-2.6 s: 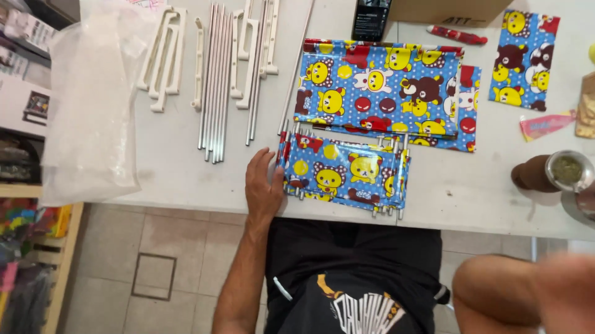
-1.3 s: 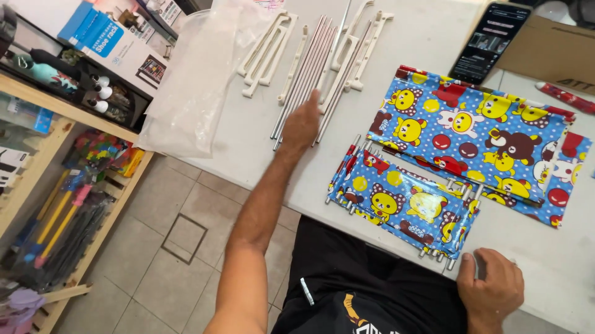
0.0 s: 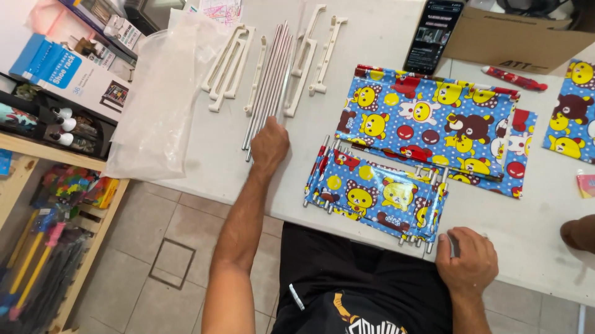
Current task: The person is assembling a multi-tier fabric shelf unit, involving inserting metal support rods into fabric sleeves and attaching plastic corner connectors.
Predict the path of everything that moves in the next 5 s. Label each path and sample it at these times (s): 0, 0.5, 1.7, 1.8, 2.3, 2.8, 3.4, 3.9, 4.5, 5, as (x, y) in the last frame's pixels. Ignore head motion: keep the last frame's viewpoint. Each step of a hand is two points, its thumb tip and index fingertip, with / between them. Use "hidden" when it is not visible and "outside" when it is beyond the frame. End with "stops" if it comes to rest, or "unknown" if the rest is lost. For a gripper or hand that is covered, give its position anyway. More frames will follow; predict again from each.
bundle of long metal rods: (270, 83) (274, 76) (256, 64) (257, 60) (258, 58) (256, 66) (262, 57) (268, 57) (264, 52) (262, 56)
left hand: (278, 127)/(275, 128) (275, 128)/(263, 107) (265, 98)/(252, 78) (266, 94)/(252, 74) (270, 92)/(252, 74) (214, 122)/(201, 117) (224, 97)/(214, 97) (268, 112)/(245, 93) (264, 101)/(247, 89) (266, 100)/(246, 88)

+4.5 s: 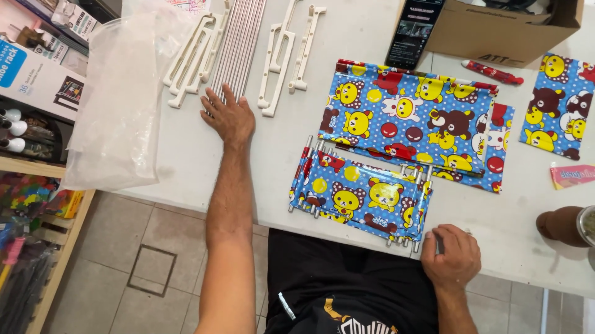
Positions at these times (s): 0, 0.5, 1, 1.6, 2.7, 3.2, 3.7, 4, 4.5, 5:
bunch of small cartoon fabric panels with rods: (361, 192) (361, 192) (361, 192) (361, 192) (361, 192) (369, 199) (378, 204) (376, 208) (346, 127) (347, 72)
left hand: (242, 98)/(222, 85) (243, 97)/(221, 84) (242, 96)/(220, 84) (291, 81)/(287, 64) (305, 83)/(296, 60) (326, 190)/(303, 170) (333, 189)/(317, 177) (329, 190)/(323, 176) (313, 109)/(314, 96) (310, 61)/(310, 37)

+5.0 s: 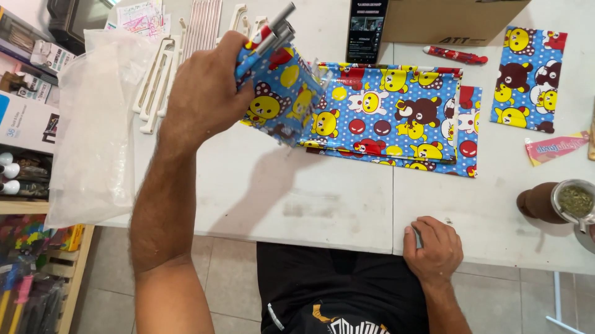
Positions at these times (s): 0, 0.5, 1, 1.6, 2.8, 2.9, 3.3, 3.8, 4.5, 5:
bunch of small cartoon fabric panels with rods: (281, 88) (271, 46) (279, 3) (282, 46) stops
large blue cartoon fabric panel: (383, 113) (383, 113) (383, 113) (383, 113) (341, 195) (336, 197) (335, 202) (325, 203) stops
left hand: (245, 81)/(241, 58) (251, 22)/(239, 8) outside (286, 97)/(255, 88) (297, 232)/(298, 231) (291, 233)/(294, 235) (234, 171)/(238, 170) (209, 133)/(199, 133) (206, 137)/(200, 138) (187, 151)/(197, 164)
right hand: (412, 226)/(413, 225) (412, 226)/(413, 224) (416, 227)/(416, 226) (415, 225)/(416, 225) (416, 228)/(450, 213) (419, 232)/(448, 214) (411, 255)/(414, 224) (403, 250)/(412, 226) stops

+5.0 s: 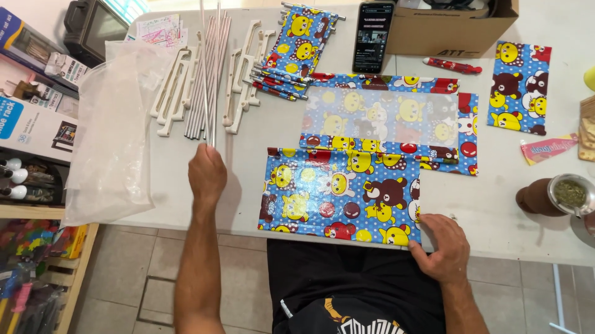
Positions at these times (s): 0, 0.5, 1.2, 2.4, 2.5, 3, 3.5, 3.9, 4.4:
large blue cartoon fabric panel: (340, 197) (340, 197) (338, 193) (293, 160) (293, 161) (294, 161) (303, 181) (296, 182) (277, 182)
long metal rod: (214, 79) (453, 183) (487, 185) (428, 213) (431, 214) (459, 233) (451, 252) (382, 225) (377, 216)
long metal rod: (205, 74) (443, 161) (482, 182) (462, 191) (465, 196) (471, 208) (437, 233) (372, 216) (418, 198)
left hand: (207, 148)/(215, 160) (352, 262)/(351, 269) (396, 239)/(398, 235) (327, 188)/(328, 182) (327, 187)/(329, 183) (328, 190)/(328, 184) (352, 235)/(352, 228) (363, 223)/(364, 220) (343, 219)/(340, 211)
right hand: (411, 241)/(422, 217) (416, 236)/(398, 203) (464, 228)/(457, 225) (488, 246)/(488, 251) (493, 250)/(494, 254) (500, 252)/(508, 251) (460, 255)/(474, 259) (385, 229)/(388, 224) (438, 218)/(439, 213)

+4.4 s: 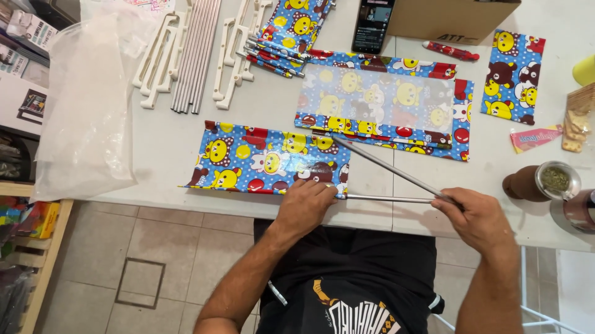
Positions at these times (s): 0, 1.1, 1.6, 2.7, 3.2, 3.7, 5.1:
large blue cartoon fabric panel: (271, 161) (289, 160) (288, 160) (289, 161) (289, 160) (288, 160) (280, 168)
long metal rod: (372, 198) (298, 188) stops
long metal rod: (414, 181) (420, 169) (448, 189) (450, 205) (452, 205) (451, 206) (311, 139)
left hand: (339, 199)/(335, 192) (353, 199)/(345, 191) (359, 136)/(363, 133) (361, 134)/(360, 137) (361, 135)/(360, 137) (360, 135)/(360, 137) (334, 142)/(337, 144)
right hand: (432, 202)/(433, 197) (443, 201)/(443, 195) (462, 212)/(464, 204) (464, 219)/(463, 212) (463, 219)/(464, 211) (463, 220)/(462, 212) (400, 161)/(406, 150)

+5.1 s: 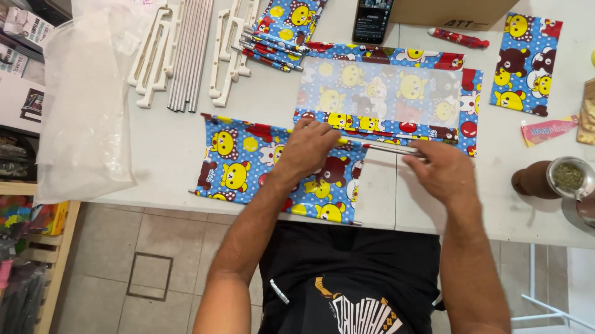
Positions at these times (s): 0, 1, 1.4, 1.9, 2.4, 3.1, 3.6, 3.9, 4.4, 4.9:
large blue cartoon fabric panel: (279, 169) (308, 163) (308, 163) (308, 163) (308, 163) (305, 163) (303, 161) (307, 157) (307, 156) (310, 160)
long metal rod: (311, 137) (313, 118) (313, 118) (313, 118) (313, 118) (309, 121) (308, 120) (315, 116) (313, 115) (310, 118)
white plastic connector bar: (231, 65) (231, 65) (233, 55) (223, 55) (387, 241) (425, 203) (431, 199) (415, 167) (408, 168) (406, 164)
left hand: (334, 140)/(338, 142) (329, 105)/(330, 94) (236, 88)/(223, 86) (206, 92)/(224, 106) (353, 232)/(358, 220) (356, 136)/(359, 128) (382, 126)/(382, 122) (390, 122)/(385, 122) (388, 117)/(386, 122) (387, 114)/(388, 122)
right hand: (404, 159)/(410, 147) (410, 164)/(425, 140) (421, 191)/(432, 180) (423, 194)/(431, 185) (378, 231)/(363, 216) (428, 182)/(430, 160) (435, 167)/(440, 141) (421, 138)/(418, 112) (409, 138)/(410, 110) (404, 136)/(408, 107)

